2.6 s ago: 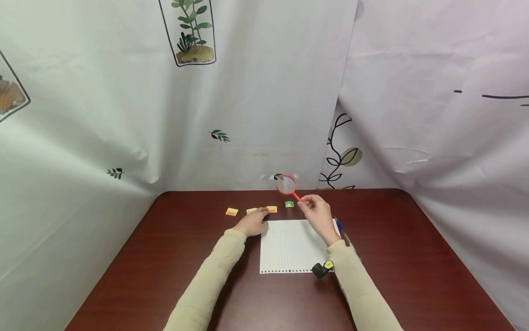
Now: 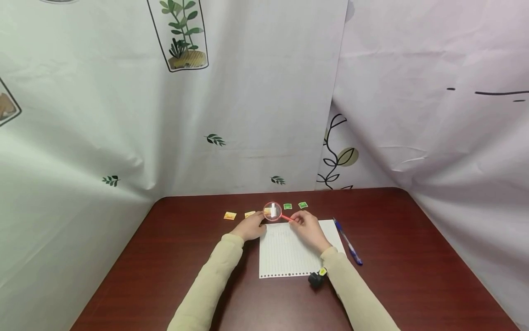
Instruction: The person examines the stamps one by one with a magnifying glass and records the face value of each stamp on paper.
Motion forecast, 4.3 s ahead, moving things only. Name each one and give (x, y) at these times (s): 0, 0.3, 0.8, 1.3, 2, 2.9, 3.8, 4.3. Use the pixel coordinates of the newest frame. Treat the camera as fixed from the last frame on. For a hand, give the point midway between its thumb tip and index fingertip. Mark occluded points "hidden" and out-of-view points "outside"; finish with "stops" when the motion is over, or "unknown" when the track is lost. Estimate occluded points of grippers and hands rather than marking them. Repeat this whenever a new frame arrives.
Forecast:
red magnifying glass: (276, 213) (276, 212) (278, 206) (287, 196) (312, 186) (350, 188) (361, 211) (361, 213)
right hand: (288, 224) (288, 222) (291, 216) (299, 208) (324, 200) (362, 203) (375, 224) (374, 229)

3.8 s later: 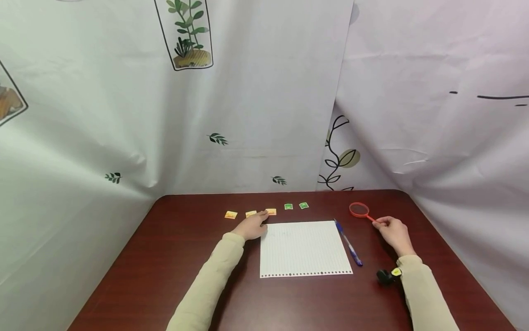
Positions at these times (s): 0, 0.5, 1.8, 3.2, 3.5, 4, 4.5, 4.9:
blue ballpoint pen: (349, 244) (349, 244) (349, 244) (349, 244) (349, 244) (349, 244) (349, 246) (338, 245)
left hand: (263, 222) (264, 222) (263, 221) (263, 226) (265, 232) (265, 239) stops
right hand: (376, 226) (375, 230) (373, 230) (362, 213) (356, 217) (346, 230) (341, 235) (336, 235)

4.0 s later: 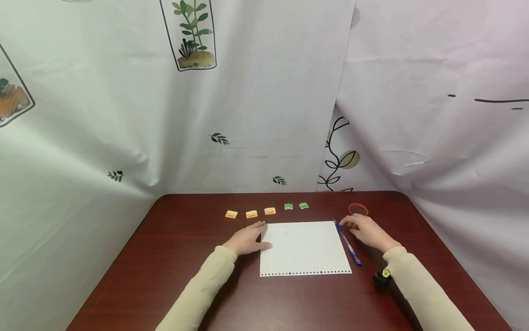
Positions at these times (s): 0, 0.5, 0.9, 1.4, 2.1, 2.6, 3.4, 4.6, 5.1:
blue ballpoint pen: (348, 244) (349, 244) (339, 245) (324, 239) (316, 231) (320, 213) (322, 204) (335, 209) (328, 216)
right hand: (345, 230) (340, 235) (336, 235) (330, 235) (327, 235) (326, 226) (325, 219) (324, 220) (313, 223)

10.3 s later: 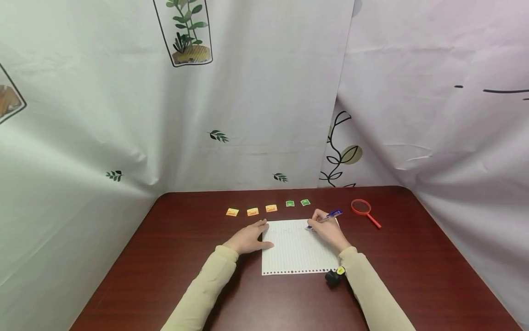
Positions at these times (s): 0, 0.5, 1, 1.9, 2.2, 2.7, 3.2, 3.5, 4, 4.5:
blue ballpoint pen: (324, 220) (325, 219) (322, 222) (348, 231) (355, 234) (365, 234) (364, 238) (364, 238) (366, 243) (369, 246)
right hand: (309, 225) (309, 224) (303, 221) (332, 227) (341, 230) (353, 228) (364, 226) (363, 225) (358, 231) (355, 236)

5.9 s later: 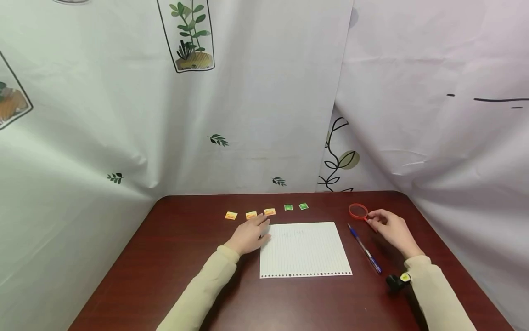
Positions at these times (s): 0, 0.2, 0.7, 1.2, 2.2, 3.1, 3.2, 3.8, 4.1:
red magnifying glass: (361, 214) (361, 214) (361, 214) (361, 214) (359, 212) (329, 196) (324, 195) (307, 196) (302, 200)
left hand: (266, 231) (270, 227) (279, 220) (284, 215) (279, 219) stops
right hand: (369, 221) (372, 219) (371, 223) (367, 224) (365, 223) (335, 206) (329, 205) (313, 207) (307, 211)

